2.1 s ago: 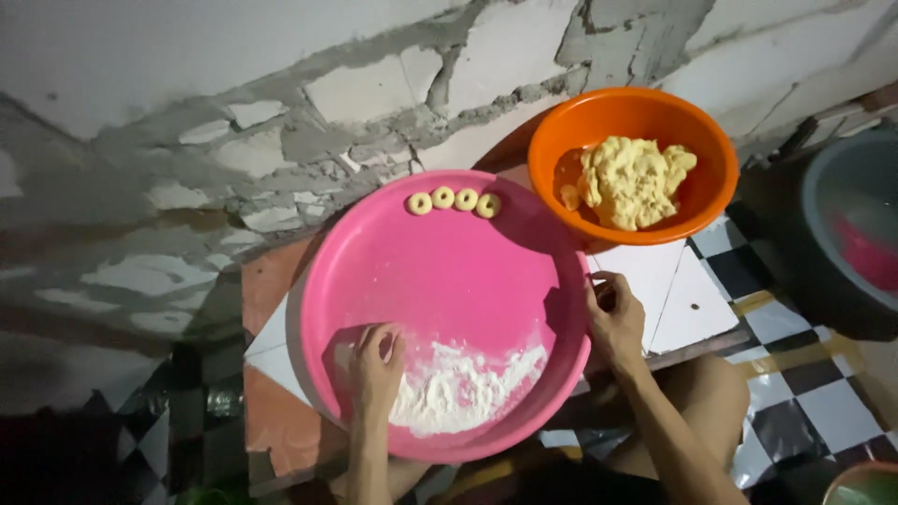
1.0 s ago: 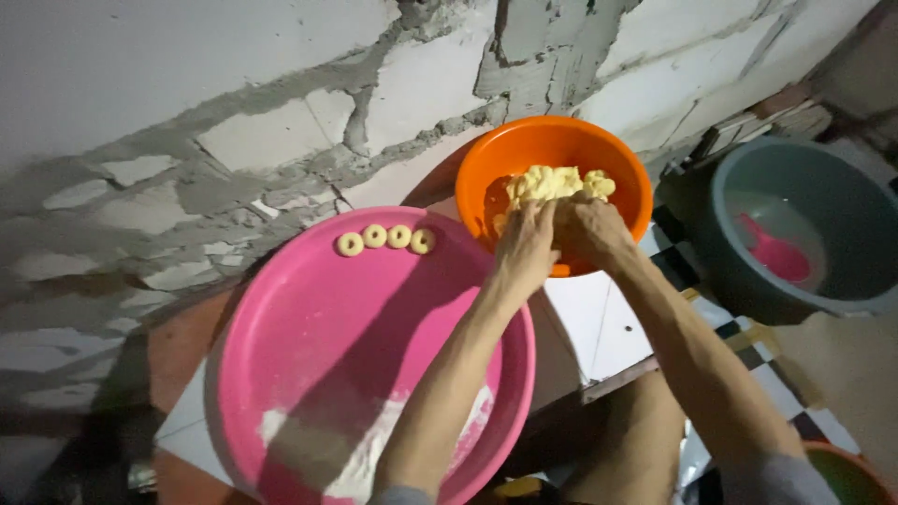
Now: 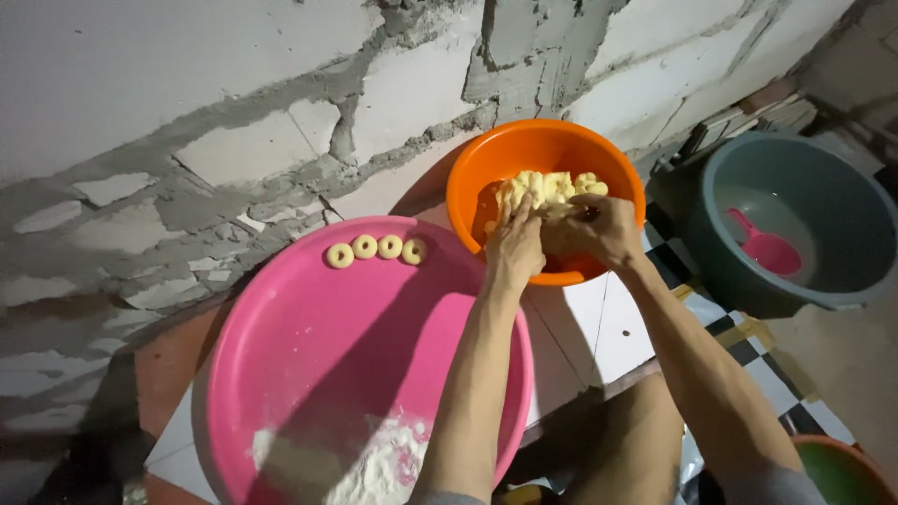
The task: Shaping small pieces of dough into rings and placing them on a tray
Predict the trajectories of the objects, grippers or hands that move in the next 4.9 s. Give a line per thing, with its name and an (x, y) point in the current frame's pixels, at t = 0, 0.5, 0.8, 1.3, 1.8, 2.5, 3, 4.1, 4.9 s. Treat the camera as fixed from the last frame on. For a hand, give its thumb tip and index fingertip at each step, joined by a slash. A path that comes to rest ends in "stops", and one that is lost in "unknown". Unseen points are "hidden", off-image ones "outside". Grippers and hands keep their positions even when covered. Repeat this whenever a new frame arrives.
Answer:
small piece of yellow dough: hidden hidden hidden hidden hidden (556, 218) (511, 217) (512, 209) (351, 355)
left hand: (536, 254)/(537, 217) (551, 239)/(542, 190) (543, 232)/(556, 200) (545, 208)/(534, 234) (537, 236)/(539, 227) (558, 239)/(558, 195) (514, 188)/(525, 223) (527, 209)/(514, 191) (343, 344)/(342, 326)
right hand: (570, 214)/(566, 200) (572, 211)/(570, 191) (548, 211)/(546, 208) (563, 222)/(556, 212) (555, 229)/(550, 229) (559, 222)/(557, 202) (553, 229)/(544, 221) (572, 202)/(568, 188) (377, 353)/(369, 324)

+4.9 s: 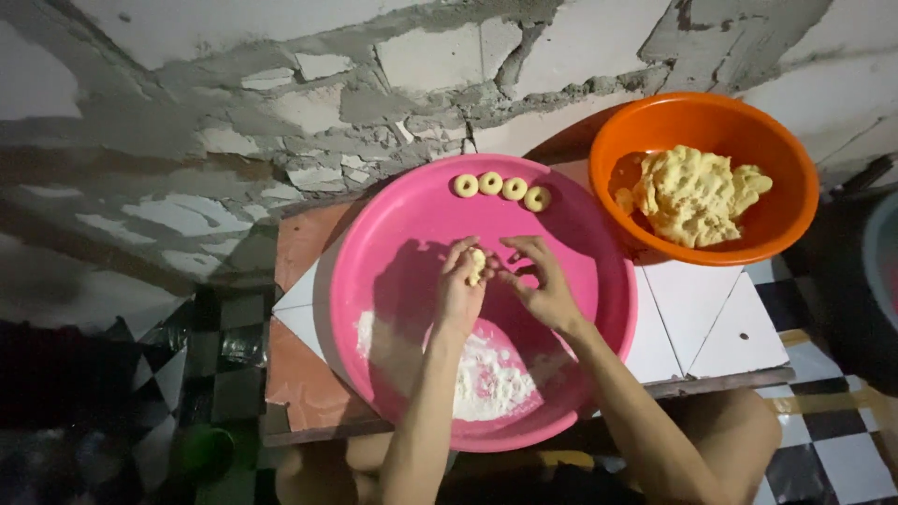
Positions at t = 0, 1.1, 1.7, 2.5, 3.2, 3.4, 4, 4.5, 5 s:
small piece of yellow dough: (476, 264) (486, 275) (485, 274) (524, 254) (522, 264) (516, 265) (449, 263) (476, 261) (464, 272)
left hand: (473, 251)/(475, 236) (479, 254)/(493, 287) (483, 254)/(478, 238) (491, 254)/(496, 240) (527, 277)/(519, 246) (515, 295)/(510, 251) (444, 256)/(465, 264) (475, 260)/(476, 243) (470, 275)/(476, 263)
right hand: (502, 268)/(501, 240) (513, 262)/(501, 290) (488, 275)/(474, 271) (520, 248)/(513, 263) (523, 259)/(522, 237) (528, 244)/(517, 228) (524, 288)/(513, 295) (507, 281)/(514, 282) (517, 253)/(500, 259)

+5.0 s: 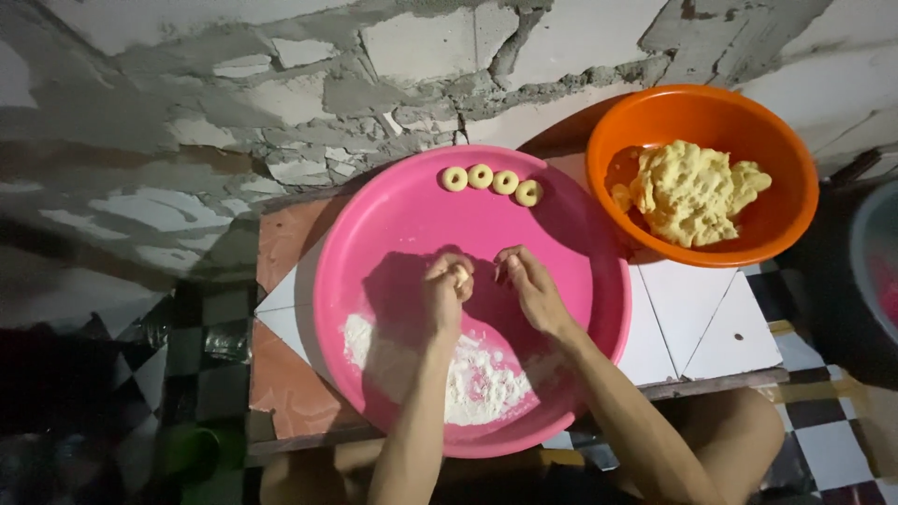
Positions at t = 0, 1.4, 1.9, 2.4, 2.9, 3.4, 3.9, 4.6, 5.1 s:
small piece of yellow dough: (457, 276) (456, 272) (481, 274) (474, 269) (456, 271) (458, 279) (483, 280) (505, 284) (458, 270)
left hand: (463, 279)/(470, 267) (444, 255)/(468, 287) (485, 274)/(482, 246) (456, 253)/(481, 266) (450, 259)/(463, 270) (438, 257)/(455, 269) (460, 261)/(471, 247) (486, 266)/(483, 250) (462, 278)/(468, 265)
right hand: (512, 257)/(495, 263) (512, 259)/(496, 256) (514, 256)/(498, 258) (518, 262)/(498, 260) (512, 266)/(494, 267) (519, 259)/(506, 258) (476, 292)/(477, 269) (510, 285)/(503, 279) (511, 258)/(504, 262)

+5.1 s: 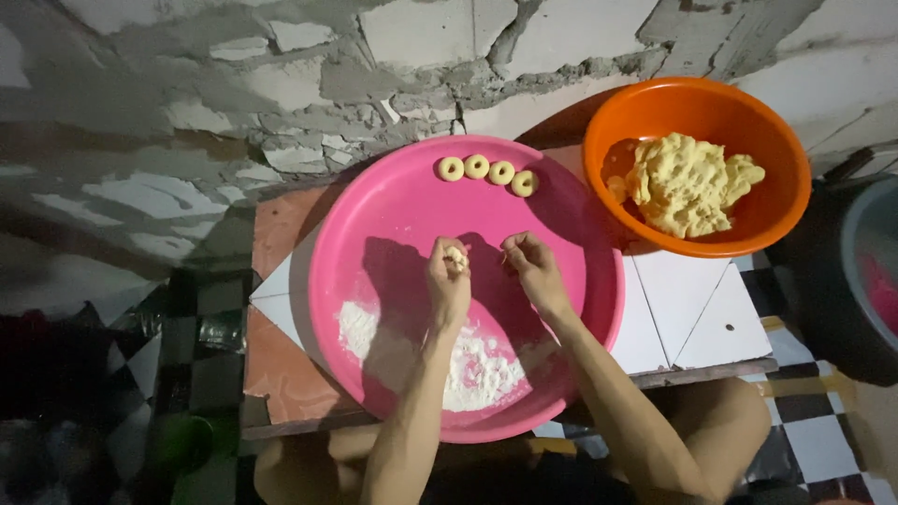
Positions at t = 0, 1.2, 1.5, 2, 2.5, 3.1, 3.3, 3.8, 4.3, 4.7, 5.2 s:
small piece of yellow dough: (455, 260) (492, 252) (515, 244) (529, 261) (508, 262) (512, 267) (480, 260) (499, 257) (505, 265) (496, 251) (493, 260)
left hand: (459, 268)/(465, 254) (486, 261)/(480, 252) (487, 256)/(492, 252) (486, 259)/(495, 253) (521, 272)/(508, 243) (519, 274)/(521, 255) (478, 261)/(488, 259) (488, 272)/(471, 231) (473, 258)/(472, 247) (473, 265)/(475, 253) (489, 271)/(493, 253)
right hand: (507, 249)/(501, 252) (487, 261)/(482, 234) (508, 246)/(498, 248) (528, 232)/(524, 263) (513, 241)/(510, 219) (531, 250)/(532, 223) (528, 247)/(521, 233) (488, 261)/(489, 244) (500, 269)/(497, 269) (487, 253)/(490, 235) (527, 254)/(508, 236)

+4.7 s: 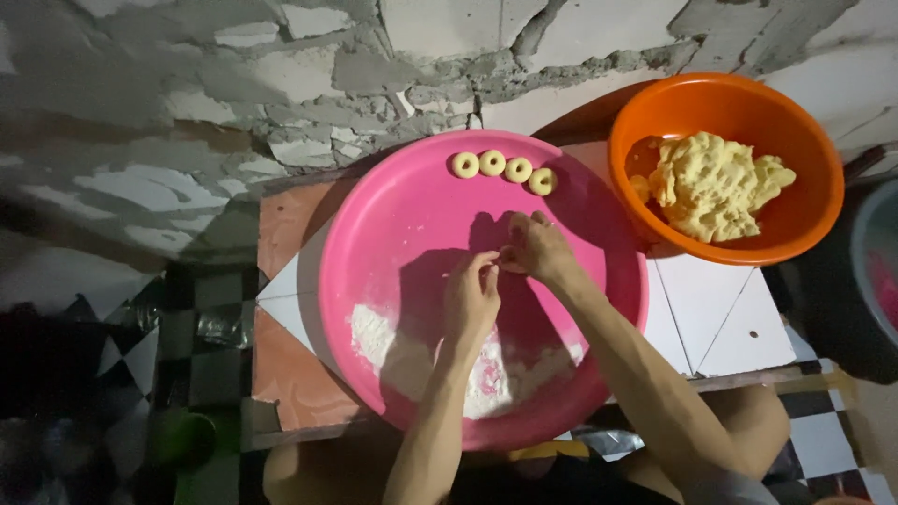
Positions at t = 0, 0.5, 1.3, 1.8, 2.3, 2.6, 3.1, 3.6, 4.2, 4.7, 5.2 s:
small piece of yellow dough: (515, 252) (515, 264) (515, 262) (510, 259) (515, 260) (509, 283) (507, 253) (510, 270) (514, 259) (511, 274) (510, 276)
left hand: (495, 270)/(497, 257) (510, 275)/(515, 256) (507, 269)/(513, 242) (500, 274)/(500, 259) (516, 271)/(523, 253) (509, 301)/(514, 285) (512, 259)/(517, 242) (501, 289)/(511, 267) (498, 281)/(514, 263) (503, 269)/(510, 242) (528, 273)/(518, 270)
right hand: (506, 255)/(509, 236) (549, 257)/(529, 238) (549, 260)/(540, 240) (545, 276)/(538, 250) (549, 274)/(535, 246) (550, 277)/(539, 245) (548, 272)/(541, 239) (550, 269)/(541, 243) (546, 265)/(535, 242) stops

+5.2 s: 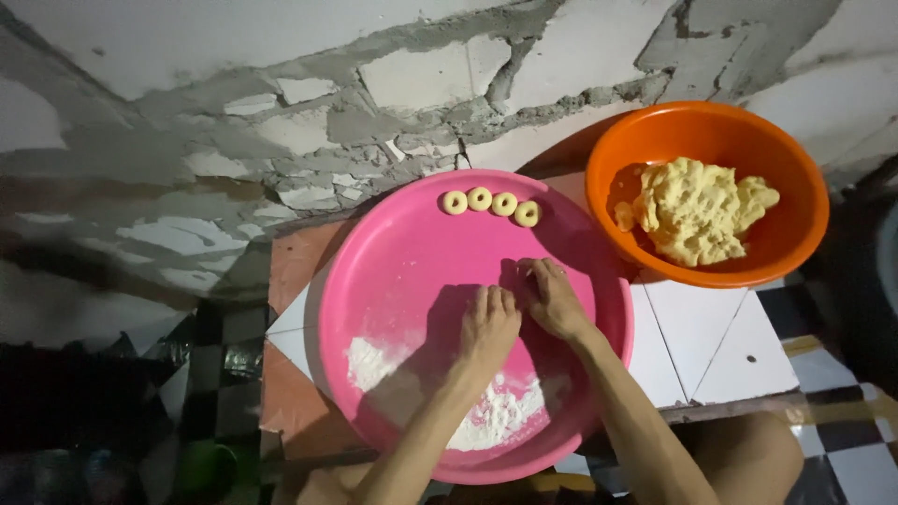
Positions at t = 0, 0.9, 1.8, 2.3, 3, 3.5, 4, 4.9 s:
left hand: (511, 300)/(502, 297) (506, 316)/(508, 293) (508, 319)/(504, 311) (500, 294)/(502, 269) (488, 314)/(493, 304) (523, 308)/(503, 295) (490, 311)/(486, 301) (504, 310)/(494, 305)

